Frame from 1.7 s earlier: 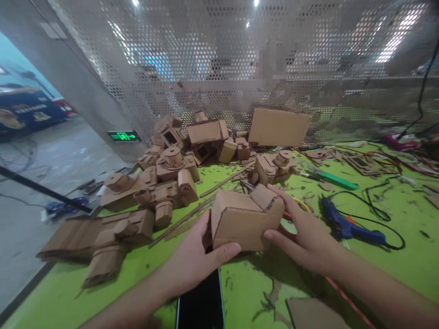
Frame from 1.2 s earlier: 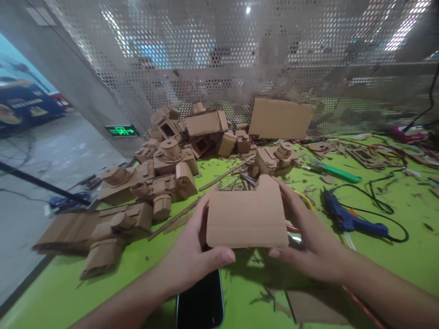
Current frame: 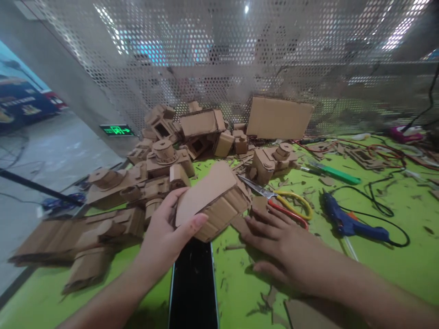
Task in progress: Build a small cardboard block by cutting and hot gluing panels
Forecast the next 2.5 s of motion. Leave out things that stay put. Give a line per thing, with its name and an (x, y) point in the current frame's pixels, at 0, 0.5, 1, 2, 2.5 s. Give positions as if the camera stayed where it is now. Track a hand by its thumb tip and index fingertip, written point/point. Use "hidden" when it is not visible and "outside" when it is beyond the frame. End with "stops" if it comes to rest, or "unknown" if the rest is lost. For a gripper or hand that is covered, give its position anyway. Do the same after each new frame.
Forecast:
cardboard block with a rounded bump: (213, 203) (252, 280) (250, 264) (253, 270) (253, 270)
large cardboard sheet: (279, 119) (279, 119) (274, 118) (245, 162) (199, 159)
left hand: (208, 209)/(194, 194) outside/(241, 242) outside/(239, 237) (221, 230)/(217, 223) (204, 204)/(204, 199)
right hand: (253, 269)/(240, 237) (271, 219)/(259, 196) (265, 121)/(264, 109) (209, 183)/(170, 180) (300, 198)/(297, 198)

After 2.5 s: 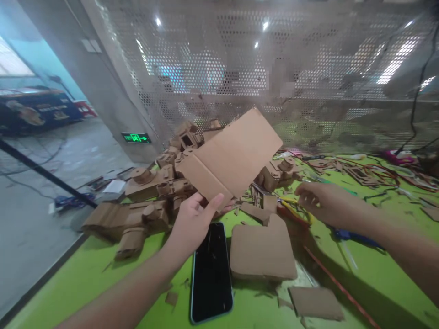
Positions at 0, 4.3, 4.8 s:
large cardboard sheet: (232, 160) (185, 183) (146, 192)
scissors with red and yellow handles: (288, 208) (284, 179) (282, 198)
left hand: (229, 193)/(225, 193) (232, 212)/(228, 217) (216, 198)/(228, 215)
right hand: (301, 200)/(298, 200) (258, 188)/(273, 185) (266, 213)/(273, 209)

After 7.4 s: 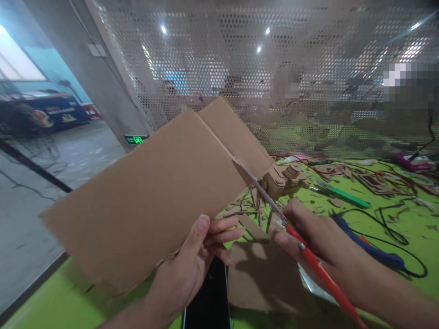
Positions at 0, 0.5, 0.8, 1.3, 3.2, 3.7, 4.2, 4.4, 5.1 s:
large cardboard sheet: (158, 196) (155, 196) (160, 192) (160, 193) hidden (157, 163) (156, 161) (157, 161) (145, 157)
scissors with red and yellow handles: (288, 226) (286, 228) (288, 228) (288, 228) hidden hidden (302, 238) (304, 237) (300, 236)

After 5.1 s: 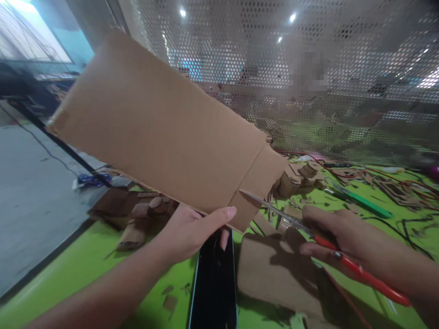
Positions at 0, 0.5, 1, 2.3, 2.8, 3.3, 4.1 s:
large cardboard sheet: (167, 135) (156, 126) (161, 126) (159, 128) (126, 113) (149, 154) (187, 179)
scissors with red and yellow handles: (314, 236) (309, 237) (311, 238) (312, 237) (304, 234) (318, 196) (314, 214)
small square cardboard panel: hidden hidden hidden hidden hidden (248, 208) (276, 241)
left hand: (238, 207)/(223, 251) (237, 208)/(219, 253) (238, 210)/(226, 257) (236, 209)/(229, 237) (232, 198)/(230, 222) (244, 203)/(240, 242) (227, 189)/(237, 188)
right hand: (298, 250)/(312, 241) (300, 258)/(304, 244) (302, 254)/(297, 233) (298, 257)/(308, 244) (290, 250)/(308, 239) (278, 224)/(295, 208) (279, 227)/(300, 222)

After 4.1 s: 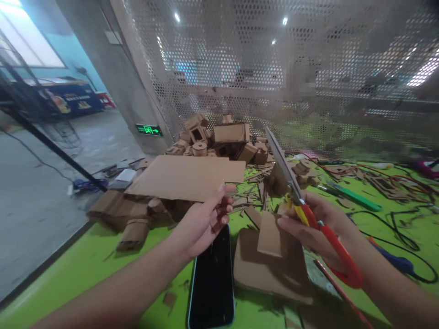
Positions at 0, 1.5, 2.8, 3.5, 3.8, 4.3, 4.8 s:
scissors with red and yellow handles: (302, 206) (296, 213) (288, 206) stops
small square cardboard panel: (270, 234) (273, 259) (272, 248) (268, 247) stops
left hand: (223, 188)/(233, 186) (280, 308)/(264, 236) (267, 273)/(266, 230) (258, 257)/(263, 232) stops
right hand: (272, 221)/(292, 216) (305, 223)/(299, 208) (290, 300)/(267, 242) (286, 295)/(270, 231) (286, 296)/(270, 234) (284, 290)/(264, 234) (279, 296)/(259, 238)

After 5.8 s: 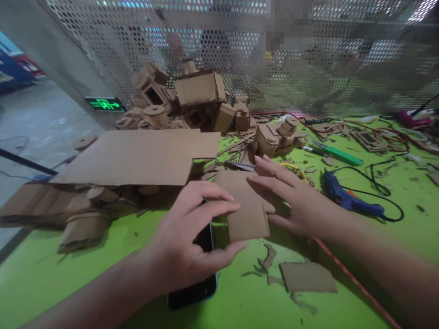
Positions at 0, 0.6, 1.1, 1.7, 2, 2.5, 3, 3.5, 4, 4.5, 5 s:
cardboard block with a rounded bump: (244, 189) (240, 187) (240, 187) (240, 187) (240, 187) (240, 187) (240, 187) (240, 187) (240, 187) (237, 182) (236, 182)
small square cardboard panel: (248, 224) (249, 245) (246, 241) (241, 236) (242, 240) (239, 241) stops
red pencil: (350, 274) (351, 276) (316, 263) (292, 232) (275, 221) (270, 240) (269, 239) (260, 244) (274, 217) (272, 212) (277, 198)
small rectangular cardboard offcut: (309, 277) (309, 277) (304, 290) (275, 236) hidden hidden hidden hidden hidden hidden (275, 220)
left hand: (239, 238)/(241, 211) (244, 267)/(242, 235) (241, 255)/(242, 225) (231, 246)/(240, 226) (237, 259)/(244, 232) (218, 183)/(206, 218) (212, 171)/(196, 212) (197, 166)/(203, 195) (240, 227)/(235, 216) (223, 208)/(222, 176) (220, 204)/(212, 189)
right hand: (263, 213)/(248, 179) (327, 247)/(334, 254) (315, 278)/(310, 270) (287, 237)/(285, 243) (271, 228)/(267, 226) (276, 232)/(253, 222) (274, 234)/(254, 228) (265, 249)/(250, 236) (283, 221)/(271, 221) (271, 218)/(262, 212) (277, 203)/(269, 194)

